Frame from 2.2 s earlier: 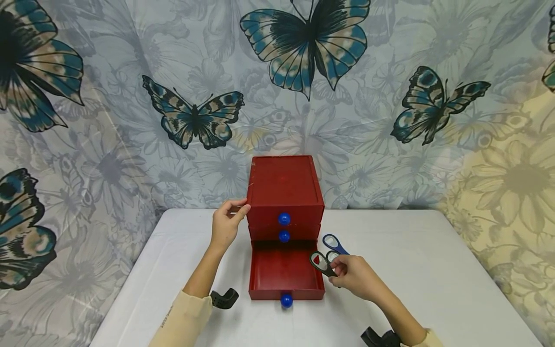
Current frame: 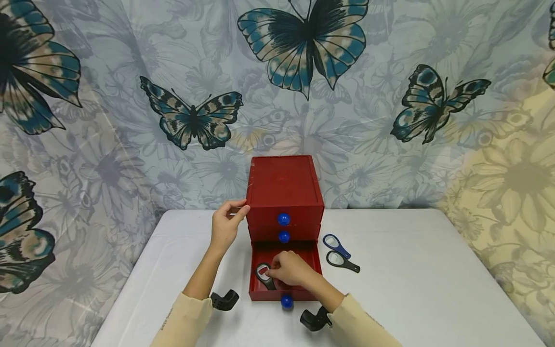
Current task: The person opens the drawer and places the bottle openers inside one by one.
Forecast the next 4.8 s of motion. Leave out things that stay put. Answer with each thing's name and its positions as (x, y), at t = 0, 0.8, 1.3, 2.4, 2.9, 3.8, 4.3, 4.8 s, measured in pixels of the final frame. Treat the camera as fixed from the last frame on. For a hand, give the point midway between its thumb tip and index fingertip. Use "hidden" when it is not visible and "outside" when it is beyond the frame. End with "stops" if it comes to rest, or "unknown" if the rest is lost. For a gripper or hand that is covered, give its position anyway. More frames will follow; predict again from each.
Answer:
black bottle opener: (342, 261) (342, 261) (342, 261) (340, 260) (340, 261) (340, 261) (337, 258) (316, 258)
right hand: (276, 277) (307, 256) (328, 250) (353, 266) (354, 270) (354, 270) (352, 266) (330, 266)

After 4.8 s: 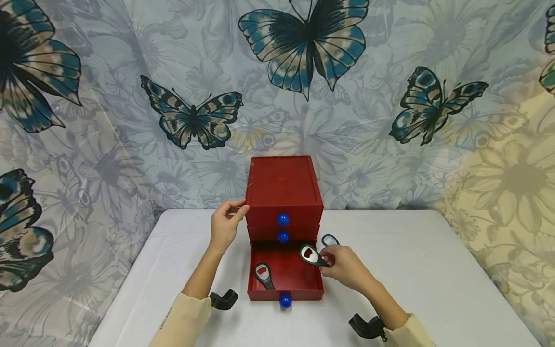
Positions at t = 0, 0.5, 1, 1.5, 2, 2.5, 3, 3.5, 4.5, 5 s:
black bottle opener: (315, 257) (288, 260) (281, 266) stops
right hand: (329, 266) (300, 268) (292, 273) (293, 273) (302, 263) (329, 253) (344, 247) (347, 253) stops

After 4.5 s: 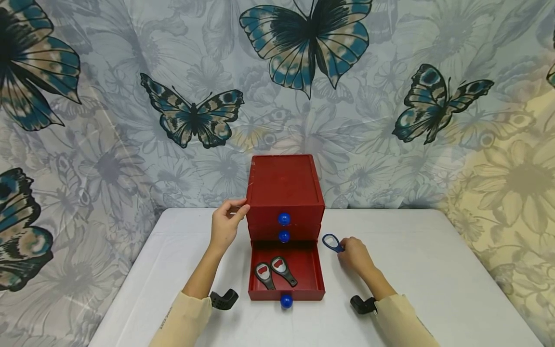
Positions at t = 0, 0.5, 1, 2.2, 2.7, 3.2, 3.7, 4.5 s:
blue bottle opener: (335, 244) (335, 244) (335, 246) (314, 260) (303, 256) (297, 255) (291, 257) (293, 262)
right hand: (350, 253) (350, 254) (349, 256) (330, 270) (316, 266) (311, 263) (305, 270) (305, 274)

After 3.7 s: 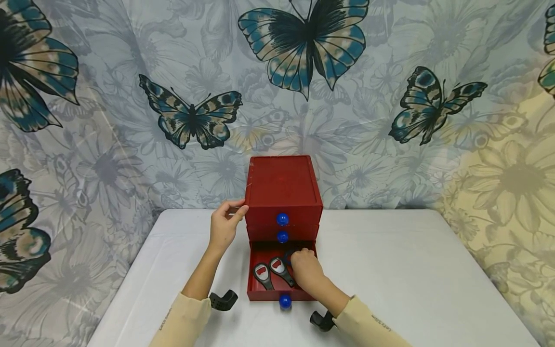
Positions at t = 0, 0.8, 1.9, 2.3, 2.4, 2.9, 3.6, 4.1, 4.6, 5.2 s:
black bottle opener: (264, 277) (264, 277) (264, 277) (264, 277) (264, 277) (264, 277) (264, 259) hidden hidden hidden
black bottle opener: (282, 271) (282, 271) (282, 271) (282, 271) (282, 271) (282, 271) (283, 256) hidden hidden hidden
blue bottle opener: (290, 257) (292, 262) (297, 267) (297, 267) (297, 267) (297, 267) (297, 256) hidden hidden hidden
red drawer with blue knob: (285, 276) (285, 276) (285, 276) (285, 276) (285, 276) (285, 276) (283, 264) (283, 249) stops
right hand: (303, 269) (303, 274) (286, 293) (283, 329) (284, 332) (286, 313) (287, 284) (286, 258) stops

